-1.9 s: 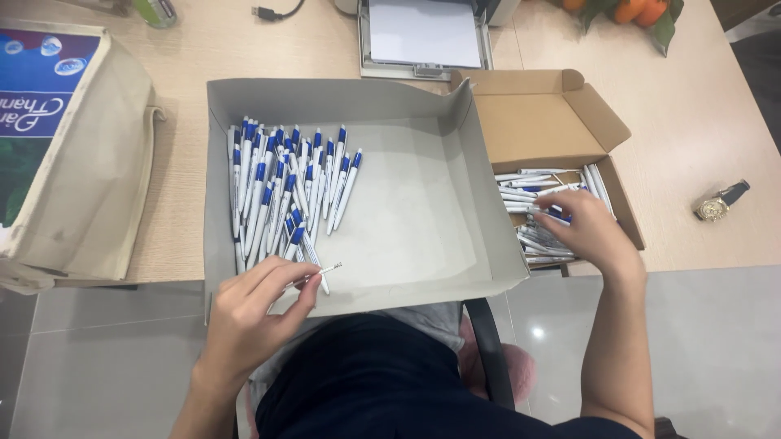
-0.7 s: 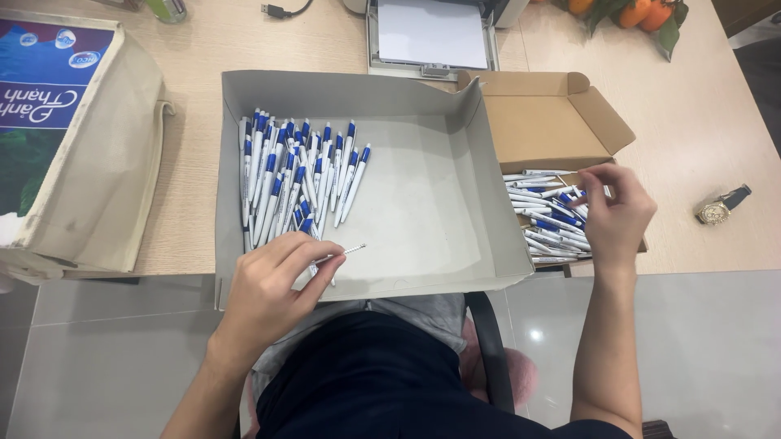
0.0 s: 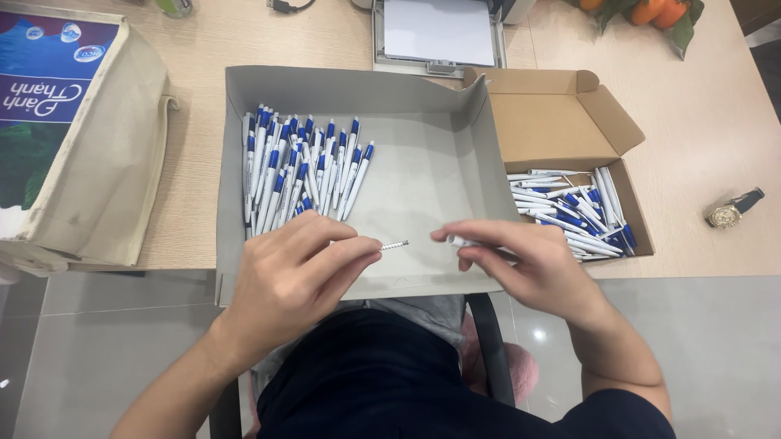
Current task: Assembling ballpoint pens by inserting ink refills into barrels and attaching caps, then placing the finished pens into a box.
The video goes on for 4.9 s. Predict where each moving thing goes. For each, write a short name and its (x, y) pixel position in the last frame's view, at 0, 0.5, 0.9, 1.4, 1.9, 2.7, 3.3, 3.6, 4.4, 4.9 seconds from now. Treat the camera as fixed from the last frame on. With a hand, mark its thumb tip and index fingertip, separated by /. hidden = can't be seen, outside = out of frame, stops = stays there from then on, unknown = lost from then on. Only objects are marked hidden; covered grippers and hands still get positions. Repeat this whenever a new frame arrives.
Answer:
thin ink refill with spring: (378, 249) (394, 254) (392, 253) (405, 266) hidden hidden hidden hidden hidden hidden
white pen barrel: (471, 243) (457, 254) (454, 250) (444, 262) (445, 267) (414, 244) (398, 240) (399, 239) (385, 239) (393, 241)
left hand: (373, 246)/(372, 245) (392, 252)/(386, 250) (386, 250)/(379, 248) (416, 273)/(413, 259) (427, 277)/(423, 265) (396, 254)/(392, 249) (385, 244)/(391, 236) (381, 240)/(394, 231) (385, 243)/(390, 234) (394, 240)/(394, 234)
right hand: (463, 253)/(448, 232) (435, 265)/(423, 247) (432, 259)/(420, 242) (423, 279)/(420, 259) (428, 282)/(422, 262) (605, 170)/(600, 174) (604, 172)/(608, 183) (598, 177)/(598, 180) (594, 174)/(592, 181) (619, 161)/(616, 165)

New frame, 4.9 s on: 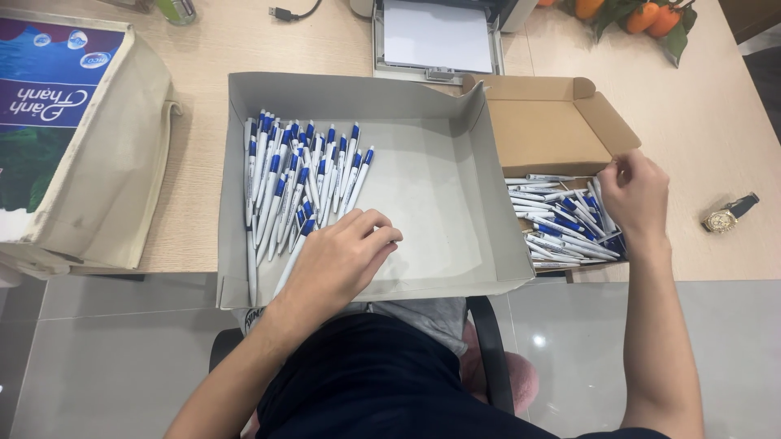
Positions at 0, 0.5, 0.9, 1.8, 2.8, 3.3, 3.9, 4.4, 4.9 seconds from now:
white pen barrel: (392, 245) (399, 247) hidden hidden (402, 256) (402, 256) hidden hidden (412, 250)
small pen click mechanism piece: hidden hidden (444, 252) (413, 247) (407, 257) (407, 255) (406, 253) (415, 251) (414, 249)
left hand: (393, 245)/(393, 238) (403, 254)/(401, 247) (407, 255)/(418, 248) (403, 263)/(415, 253) (398, 264)/(406, 255) (396, 265)/(404, 257) (398, 263)/(406, 254) (406, 262)/(416, 248) (415, 260)/(426, 241)
right hand: (615, 167)/(612, 171) (546, 193)/(534, 193) (457, 256)/(443, 248) (426, 253)/(415, 255) (414, 257)/(406, 259) (417, 256)/(405, 258) (412, 254)/(404, 258) (421, 256)/(416, 255) (437, 257)/(429, 243)

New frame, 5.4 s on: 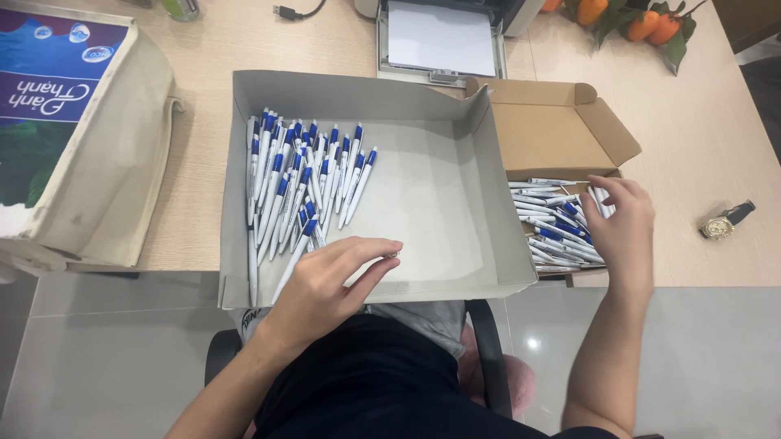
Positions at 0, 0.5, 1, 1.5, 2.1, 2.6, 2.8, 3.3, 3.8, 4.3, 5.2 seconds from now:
white pen barrel: (403, 254) (387, 254) (386, 251) hidden hidden hidden hidden hidden hidden hidden hidden
small pen click mechanism piece: (406, 252) (390, 251) (389, 250) hidden hidden hidden hidden hidden hidden hidden hidden
left hand: (394, 268)/(397, 250) (386, 267)/(387, 249) (385, 267)/(384, 257) (397, 267)/(399, 257) (395, 261)/(399, 250) (393, 258)/(395, 248) (392, 260)/(394, 248) (392, 258)/(392, 247) (395, 255)/(391, 248) (387, 254)/(388, 249) (388, 248)/(388, 244)
right hand: (586, 195)/(587, 180) (581, 206)/(570, 201) (576, 211)/(576, 206) (578, 208)/(577, 201) (578, 200)/(571, 192) (575, 197)/(569, 189) (573, 197)/(570, 191) (603, 189)/(597, 181) (598, 196)/(588, 193) (592, 196)/(588, 193) (588, 204)/(590, 200)

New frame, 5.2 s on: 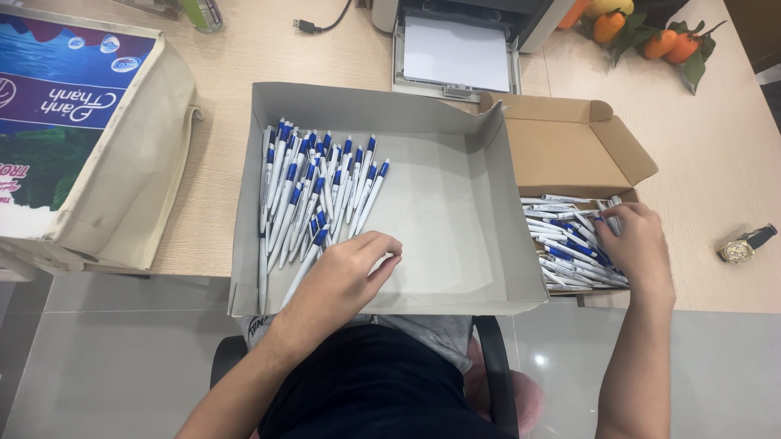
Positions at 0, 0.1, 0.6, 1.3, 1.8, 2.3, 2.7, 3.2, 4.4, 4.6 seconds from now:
white pen barrel: hidden hidden hidden hidden hidden hidden (426, 232) (424, 231) (463, 224) (473, 216)
small pen click mechanism piece: hidden hidden hidden hidden hidden hidden (426, 230) (424, 223) (458, 204) (467, 197)
blue pen cap with white clip: hidden (607, 215) (611, 202) (456, 243) (441, 245) (452, 242) (430, 258) (428, 265) (400, 242) (378, 225)
left hand: (396, 262)/(397, 258) (396, 261)/(396, 259) (394, 257)/(396, 251) (390, 258)/(399, 255) (397, 264)/(404, 255) (400, 250)/(408, 239) (420, 239)/(429, 231) (415, 235)/(426, 223) (387, 245)/(382, 235) (367, 236)/(368, 205)
right hand: (600, 223)/(603, 218) (615, 215)/(614, 210) (614, 207)/(613, 199) (461, 263)/(444, 241) (450, 252)/(431, 257) (437, 253)/(434, 242) (420, 269)/(413, 258) (414, 267)/(410, 258) (458, 243)/(446, 241) (475, 236)/(461, 235)

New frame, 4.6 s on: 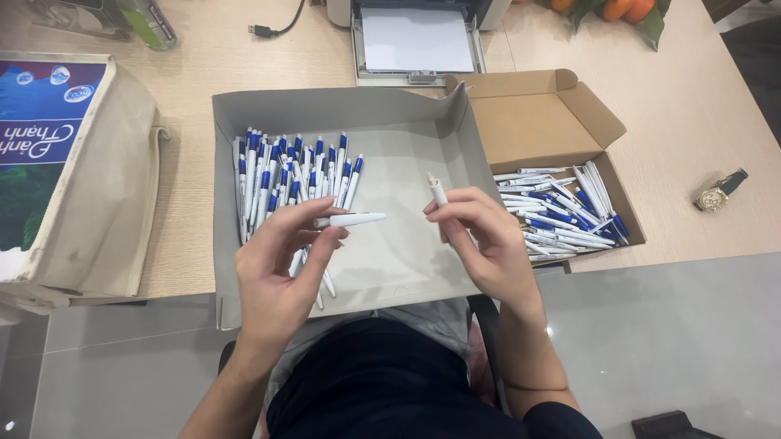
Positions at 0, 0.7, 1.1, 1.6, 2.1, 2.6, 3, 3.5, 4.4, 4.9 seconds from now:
white pen barrel: (441, 199) (433, 232) (424, 236) (411, 236) (412, 243) (415, 247) (408, 237) (405, 248) (399, 252) (397, 252)
small pen click mechanism piece: (432, 180) (396, 229) (389, 233) hidden hidden hidden hidden hidden hidden hidden
blue pen cap with white clip: (345, 219) (361, 229) (361, 233) (360, 237) (361, 248) (375, 250) (341, 246) (341, 264) (331, 269) (334, 270)
left hand: (336, 233)/(332, 202) (350, 234)/(351, 215) (350, 239)/(351, 220) (354, 243)/(355, 227) (372, 260)/(366, 238) (386, 262)/(393, 236) (352, 253)/(354, 235) (356, 277)/(355, 249) (347, 277)/(346, 254) (349, 278)/(347, 259)
right hand: (446, 218)/(431, 219) (421, 234)/(411, 223) (409, 238)/(399, 229) (402, 239)/(393, 232) (405, 251)/(406, 235) (407, 252)/(410, 237) (433, 247)/(429, 225) (447, 241)/(439, 238) (435, 246)/(426, 242) (433, 240)/(425, 251)

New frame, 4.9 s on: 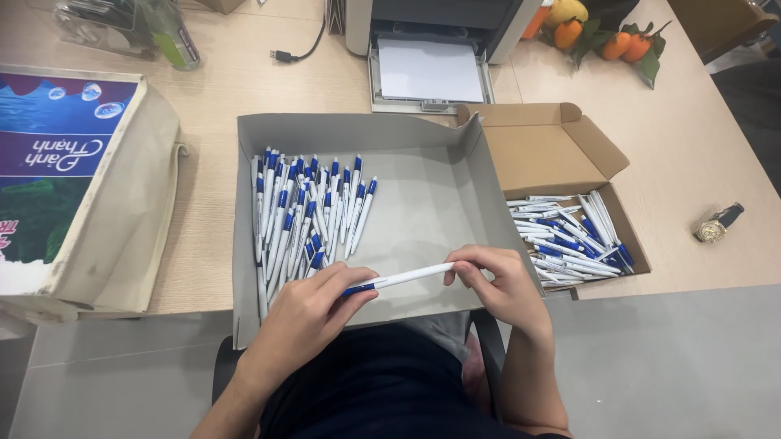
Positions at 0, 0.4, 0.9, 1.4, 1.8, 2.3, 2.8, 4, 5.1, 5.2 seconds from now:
left hand: (372, 297)/(372, 278) (368, 293)/(368, 282) (364, 293)/(360, 282) (362, 282)/(366, 273) (360, 297)/(384, 270) (361, 306)/(380, 277) (359, 292)/(361, 278) (363, 295)/(378, 270) stops
right hand: (456, 262)/(446, 273) (453, 265)/(448, 285) (449, 270)/(443, 295) (437, 272)/(432, 280) (442, 269)/(439, 288) (444, 270)/(448, 302) (436, 290)/(431, 262) (442, 270)/(436, 281) (434, 277)/(427, 266) (440, 270)/(430, 262)

